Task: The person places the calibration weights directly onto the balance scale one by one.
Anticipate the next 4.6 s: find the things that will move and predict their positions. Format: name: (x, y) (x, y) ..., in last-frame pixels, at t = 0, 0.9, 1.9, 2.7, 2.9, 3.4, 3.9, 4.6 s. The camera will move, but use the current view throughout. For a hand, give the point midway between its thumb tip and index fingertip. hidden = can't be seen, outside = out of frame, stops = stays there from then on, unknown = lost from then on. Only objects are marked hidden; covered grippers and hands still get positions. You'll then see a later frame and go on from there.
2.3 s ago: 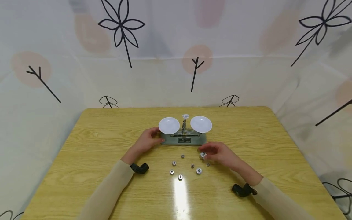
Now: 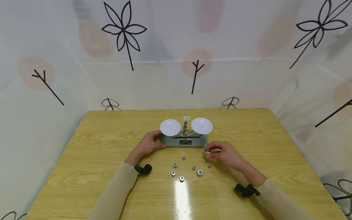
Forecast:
large steel calibration weight: (207, 152) (211, 140) (206, 124) (199, 122) (199, 123) (198, 125) stops
right hand: (211, 154) (215, 142) (209, 125) (202, 123) (202, 124) (202, 125) (204, 125) (214, 125)

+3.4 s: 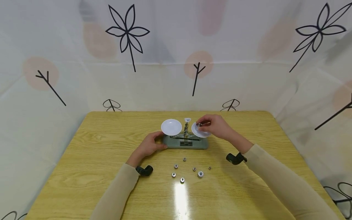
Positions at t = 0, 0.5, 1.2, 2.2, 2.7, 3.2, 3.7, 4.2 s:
right hand: (202, 127) (205, 127) (214, 127) (217, 141) (212, 152) (211, 158) (213, 166) (214, 170)

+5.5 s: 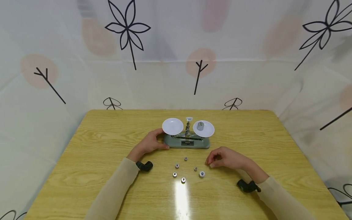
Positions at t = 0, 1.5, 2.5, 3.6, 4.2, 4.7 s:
tiny steel calibration weight: (210, 166) (215, 151) (224, 138) (221, 129) (215, 128) (210, 127)
right hand: (214, 166) (221, 151) (231, 137) (227, 130) (220, 129) (216, 128)

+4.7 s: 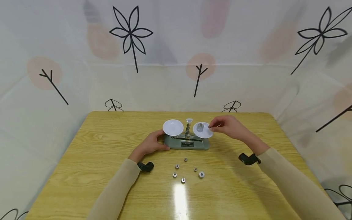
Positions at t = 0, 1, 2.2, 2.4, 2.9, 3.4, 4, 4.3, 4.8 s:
right hand: (215, 130) (211, 130) (216, 133) (217, 136) (217, 151) (213, 161) (208, 173) (206, 176) (206, 178)

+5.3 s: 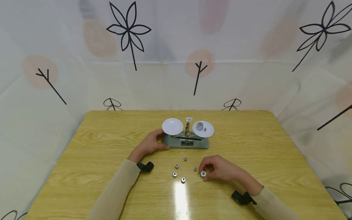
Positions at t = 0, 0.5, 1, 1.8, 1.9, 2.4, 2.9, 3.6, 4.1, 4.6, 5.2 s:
medium steel calibration weight: (203, 174) (205, 173) (207, 168) (215, 157) (217, 155) (220, 148) (219, 139) (216, 129) (212, 127) (209, 129) (208, 130)
right hand: (207, 177) (208, 176) (212, 170) (220, 159) (221, 157) (223, 150) (223, 141) (220, 132) (216, 129) stops

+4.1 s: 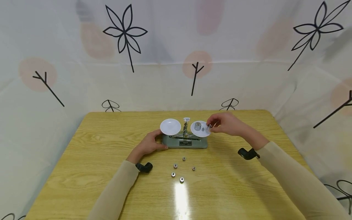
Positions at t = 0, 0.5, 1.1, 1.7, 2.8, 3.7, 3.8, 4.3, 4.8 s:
right hand: (214, 129) (211, 130) (212, 129) (219, 131) (203, 164) (197, 172) (197, 172) (198, 173) (200, 169)

